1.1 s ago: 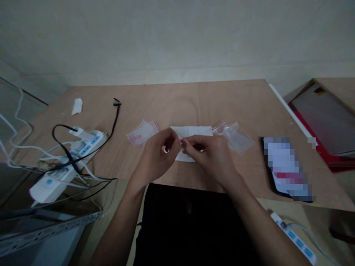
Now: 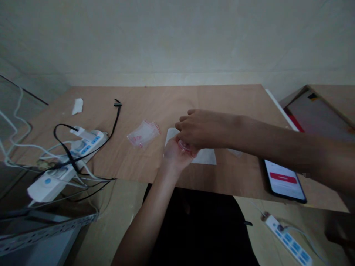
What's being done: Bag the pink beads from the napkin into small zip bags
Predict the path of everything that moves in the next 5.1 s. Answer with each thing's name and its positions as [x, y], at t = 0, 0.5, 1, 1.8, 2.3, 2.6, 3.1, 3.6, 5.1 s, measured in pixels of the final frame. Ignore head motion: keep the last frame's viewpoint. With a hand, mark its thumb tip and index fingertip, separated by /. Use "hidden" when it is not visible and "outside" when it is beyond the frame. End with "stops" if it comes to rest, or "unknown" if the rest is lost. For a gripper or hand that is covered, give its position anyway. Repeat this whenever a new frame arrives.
small clear zip bag: [187, 145] [201, 122] [224, 134] hidden hidden hidden [234, 142] stops
small clear zip bag: [141, 134] [141, 134] [141, 134] [147, 129] [146, 131] [139, 128] [163, 129] [165, 131] [191, 144]
left hand: [184, 131]/[189, 134] [179, 127]/[182, 136] [199, 130]/[195, 133] [150, 126]/[143, 132] [148, 126]/[145, 132] [140, 118]/[136, 125] [164, 120]/[161, 128] [166, 121]/[165, 129] [189, 137]/[187, 146]
right hand: [188, 139]/[188, 145] [195, 134]/[192, 118] [217, 137]/[226, 126] [221, 136]/[229, 124] [222, 135]/[228, 125] [222, 129]/[219, 123] [161, 133]/[164, 126] [170, 132]/[170, 133] [194, 137]/[191, 138]

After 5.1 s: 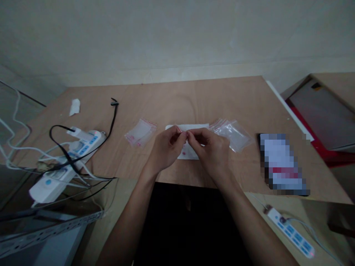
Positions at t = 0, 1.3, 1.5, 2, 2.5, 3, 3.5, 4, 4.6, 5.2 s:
small clear zip bag: [186, 140] [202, 125] [195, 122] [190, 146] [189, 137] [221, 129] hidden hidden [236, 136] [236, 136]
small clear zip bag: [139, 132] [139, 132] [139, 132] [139, 132] [139, 132] [139, 132] [139, 132] [147, 130] [169, 134] [196, 147]
left hand: [185, 134]/[184, 143] [188, 121]/[176, 135] [173, 116]/[180, 123] [190, 135]/[189, 135] [187, 132]/[187, 133] [197, 124]/[196, 131] [171, 117]/[170, 125] [143, 123]/[145, 130] [178, 128]/[171, 141] [189, 147]/[183, 158]
right hand: [190, 133]/[188, 134] [196, 133]/[193, 118] [185, 135]/[184, 120] [179, 125]/[183, 130] [178, 114]/[188, 115] [218, 131]/[229, 119] [220, 132]/[227, 122] [225, 129]/[234, 117] [176, 136]/[173, 137] [205, 142]/[201, 149]

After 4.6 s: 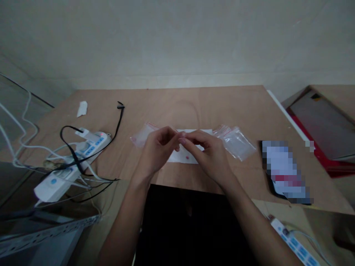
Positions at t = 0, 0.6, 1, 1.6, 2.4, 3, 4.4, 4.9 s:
small clear zip bag: [181, 138] [204, 151] [207, 161] [207, 151] [188, 148] [224, 136] hidden [240, 140]
small clear zip bag: hidden [145, 136] [145, 136] [145, 136] [145, 136] [145, 136] [140, 128] [187, 136]
left hand: [186, 133]/[178, 145] [195, 152]/[189, 162] [199, 154]/[194, 166] [197, 143]/[182, 156] [192, 139]/[194, 136] [199, 131]/[196, 136] [142, 123]/[139, 133] [196, 135]/[193, 144]
right hand: [184, 140]/[179, 141] [210, 147]/[205, 154] [198, 180]/[198, 143] [200, 160]/[200, 141] [178, 118]/[195, 131] [224, 133]/[234, 123] [222, 134]/[219, 129] [195, 140]/[190, 140]

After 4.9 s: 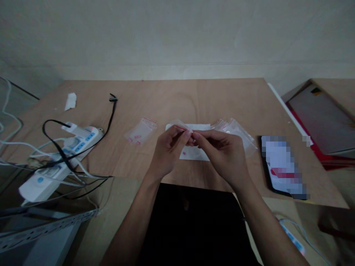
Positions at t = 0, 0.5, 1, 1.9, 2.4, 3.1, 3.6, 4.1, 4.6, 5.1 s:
small clear zip bag: [183, 132] [190, 135] [198, 140] [201, 145] [198, 128] [204, 111] [227, 133] hidden hidden hidden
small clear zip bag: [140, 132] [140, 132] [140, 132] [140, 132] [140, 132] [140, 132] [140, 132] [144, 133] [147, 133] [135, 126]
left hand: [193, 131]/[190, 140] [195, 130]/[191, 145] [199, 138]/[198, 148] [195, 134]/[185, 148] [184, 122]/[196, 122] [186, 125]/[185, 130] [193, 123]/[193, 130] [156, 116]/[151, 125] [152, 119]/[147, 129] [137, 122]/[136, 131]
right hand: [192, 136]/[186, 136] [194, 142]/[184, 147] [199, 142]/[193, 152] [190, 159]/[193, 130] [189, 136]/[193, 129] [201, 129]/[199, 110] [218, 137]/[230, 125] [225, 133]/[240, 120] [227, 136]/[235, 122] [223, 135]/[219, 127]

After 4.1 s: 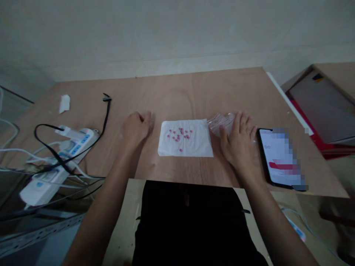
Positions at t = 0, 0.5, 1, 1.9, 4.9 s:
small clear zip bag: [139, 132] [143, 132] [127, 125] [167, 136] hidden
left hand: [151, 114]/[146, 123] [147, 117]/[143, 127] [130, 121]/[129, 131] [170, 133]/[172, 146] unknown
right hand: [222, 128]/[238, 113] [223, 131]/[232, 116] [218, 130]/[215, 122] [172, 138]/[166, 142] [207, 129]/[197, 115]

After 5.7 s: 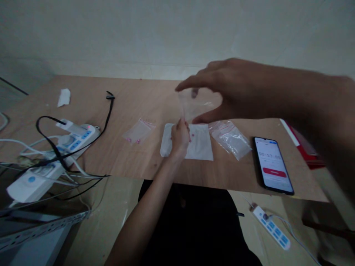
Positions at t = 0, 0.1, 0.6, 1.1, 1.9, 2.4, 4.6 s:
small clear zip bag: hidden [235, 98] [224, 130] hidden hidden hidden hidden
small clear zip bag: [138, 132] [138, 132] [138, 132] [141, 131] [147, 129] [136, 129] hidden
left hand: [186, 123]/[187, 131] [190, 120]/[191, 130] [190, 127]/[188, 130] [150, 119]/[144, 128] [147, 121]/[144, 128] [138, 123]/[138, 129] [190, 129]/[191, 128]

